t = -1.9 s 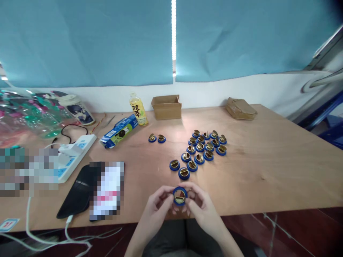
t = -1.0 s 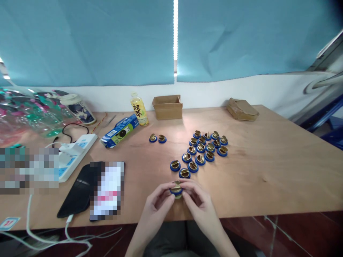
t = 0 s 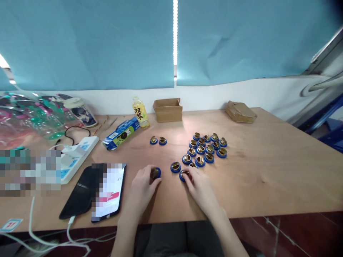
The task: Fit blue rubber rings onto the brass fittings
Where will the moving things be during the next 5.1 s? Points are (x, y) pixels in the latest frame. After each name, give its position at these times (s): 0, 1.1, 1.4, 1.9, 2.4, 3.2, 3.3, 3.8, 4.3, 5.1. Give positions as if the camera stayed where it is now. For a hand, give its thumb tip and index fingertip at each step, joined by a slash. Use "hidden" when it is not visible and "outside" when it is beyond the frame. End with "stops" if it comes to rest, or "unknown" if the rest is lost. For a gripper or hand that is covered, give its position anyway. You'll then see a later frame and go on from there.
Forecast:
brass fitting: (184, 174) (182, 195) (181, 194) (181, 198) (181, 205) (184, 217) (184, 217) (183, 215) (184, 212) (186, 211)
blue rubber ring: (184, 176) (181, 191) (179, 190) (179, 192) (179, 199) (182, 210) (182, 210) (182, 212) (183, 207) (186, 209)
left hand: (158, 177)/(157, 169) (183, 194)/(184, 189) (183, 198)/(183, 189) (183, 209)/(182, 189) (184, 217)/(186, 199) (185, 225)/(188, 206) (186, 224)/(188, 206) (184, 220)/(186, 205) (184, 217)/(182, 207) (186, 216)/(185, 212)
right hand: (186, 174)/(182, 174) (188, 204)/(183, 199) (189, 200)/(186, 191) (188, 199)/(184, 191) (188, 206)/(184, 200) (189, 210)/(188, 212) (189, 210)/(188, 213) (190, 217)/(187, 217) (195, 210)/(189, 205) (192, 211)/(188, 203)

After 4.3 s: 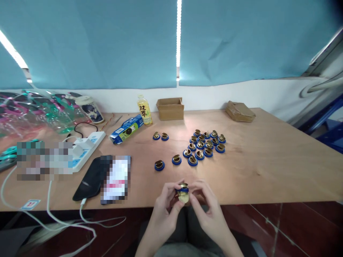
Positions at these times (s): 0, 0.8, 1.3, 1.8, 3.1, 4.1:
brass fitting: (183, 193) (185, 193) (185, 190) (185, 188) (192, 177) (185, 186)
blue rubber ring: (183, 190) (185, 191) (184, 189) (185, 190) (149, 168) (145, 155)
left hand: (183, 200)/(182, 191) (185, 198)/(184, 195) (183, 196)/(182, 192) (181, 194)/(182, 191) (149, 168)/(145, 167) (181, 179)/(186, 181)
right hand: (193, 194)/(188, 189) (190, 194)/(187, 190) (190, 191)/(189, 186) (191, 192)/(190, 190) (196, 177)/(196, 185) (185, 197)/(191, 200)

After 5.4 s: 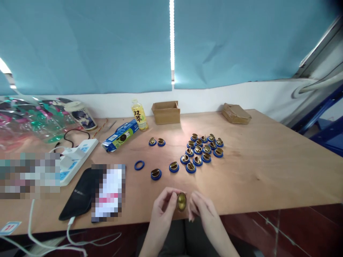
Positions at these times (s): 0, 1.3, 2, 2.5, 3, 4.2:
brass fitting: (155, 173) (155, 173) (184, 187) (184, 191) (182, 194) (181, 197)
blue rubber ring: (156, 175) (156, 175) (185, 187) (185, 188) (182, 189) (180, 194)
brass fitting: (182, 201) hidden (141, 175) stops
left hand: (177, 191)/(181, 196) (150, 173)/(151, 169) (179, 188)/(180, 191) (185, 194)/(176, 184) (186, 200)/(184, 188) (183, 201)/(180, 198)
right hand: (192, 192)/(195, 212) (209, 181)/(204, 178) (185, 196)/(179, 191) (191, 197)/(183, 188) (190, 196)/(185, 187) (188, 199)/(186, 194)

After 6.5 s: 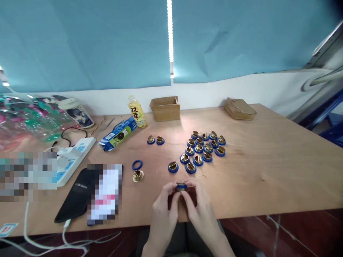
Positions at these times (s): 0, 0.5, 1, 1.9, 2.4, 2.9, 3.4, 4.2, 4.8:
blue rubber ring: (181, 187) (181, 191) (180, 191) (181, 194) (179, 191) (180, 193) (176, 194) (145, 175) (142, 175)
left hand: (176, 193)/(177, 186) (175, 194)/(178, 188) (173, 194)/(176, 190) (175, 197)/(175, 194) (177, 197)/(175, 194) (174, 194)/(173, 192) (173, 192)/(176, 188) (155, 179)/(150, 172) (175, 186)/(180, 181)
right hand: (186, 191)/(184, 186) (188, 193)/(183, 189) (187, 193)/(182, 191) (187, 196)/(184, 195) (183, 195)/(183, 189) (182, 196)/(183, 191) (185, 190)/(182, 189) (185, 188)/(182, 185) (182, 193)/(177, 189)

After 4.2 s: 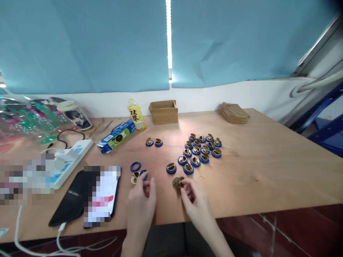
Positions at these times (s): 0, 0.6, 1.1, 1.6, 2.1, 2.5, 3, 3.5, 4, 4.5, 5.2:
brass fitting: (178, 183) (178, 186) (178, 191) (175, 190) (163, 186) (155, 163) stops
brass fitting: (171, 167) (171, 167) (171, 167) (171, 167) (171, 167) (171, 167) (171, 167) (174, 169) (177, 183) (178, 188) (180, 190)
blue rubber ring: (171, 169) (171, 169) (171, 169) (171, 169) (171, 169) (171, 169) (171, 169) (175, 171) (179, 183) (179, 184) (179, 187)
left hand: (154, 179)/(149, 173) (173, 186)/(178, 182) (174, 200)/(179, 187) (172, 194)/(176, 184) (166, 185)/(162, 180) (154, 166)/(154, 165) (159, 165)/(156, 159) (171, 167)/(172, 168) (172, 181)/(172, 183) (182, 192)/(180, 181) (184, 193)/(184, 184)
right hand: (183, 188)/(180, 185) (180, 193)/(176, 189) (179, 197)/(180, 199) (181, 194)/(182, 197) (185, 190)/(184, 197) (183, 193)/(183, 200) (183, 194)/(183, 201) (185, 188)/(184, 193) (185, 185)/(181, 188) (184, 188)/(181, 182) (187, 191)/(183, 185)

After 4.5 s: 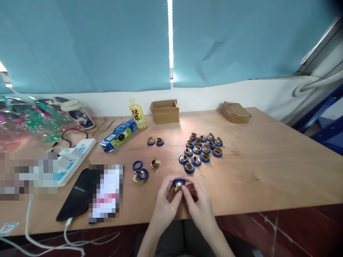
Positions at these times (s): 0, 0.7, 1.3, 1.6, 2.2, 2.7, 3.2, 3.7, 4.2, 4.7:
brass fitting: (178, 186) (181, 188) (180, 187) (185, 185) (183, 184) (184, 185) (185, 186) (184, 186) (183, 181) (191, 177)
blue rubber ring: (179, 182) (180, 185) (179, 184) (185, 183) (183, 184) (184, 188) (187, 190) (185, 191) (180, 189) (165, 174)
left hand: (183, 190)/(181, 179) (184, 191)/(184, 182) (183, 190)/(182, 182) (181, 190)/(180, 181) (179, 188)/(178, 187) (184, 193)/(181, 192) (185, 196)/(186, 198) (184, 196)/(184, 199) (179, 188)/(178, 186) (167, 176)/(156, 176)
right hand: (185, 186)/(181, 181) (187, 189)/(184, 183) (186, 189)/(183, 183) (190, 188)/(186, 181) (187, 189)/(185, 180) (186, 186)/(188, 184) (189, 188)/(190, 189) (189, 189)/(188, 190) (190, 183)/(185, 186) (196, 179)/(192, 176)

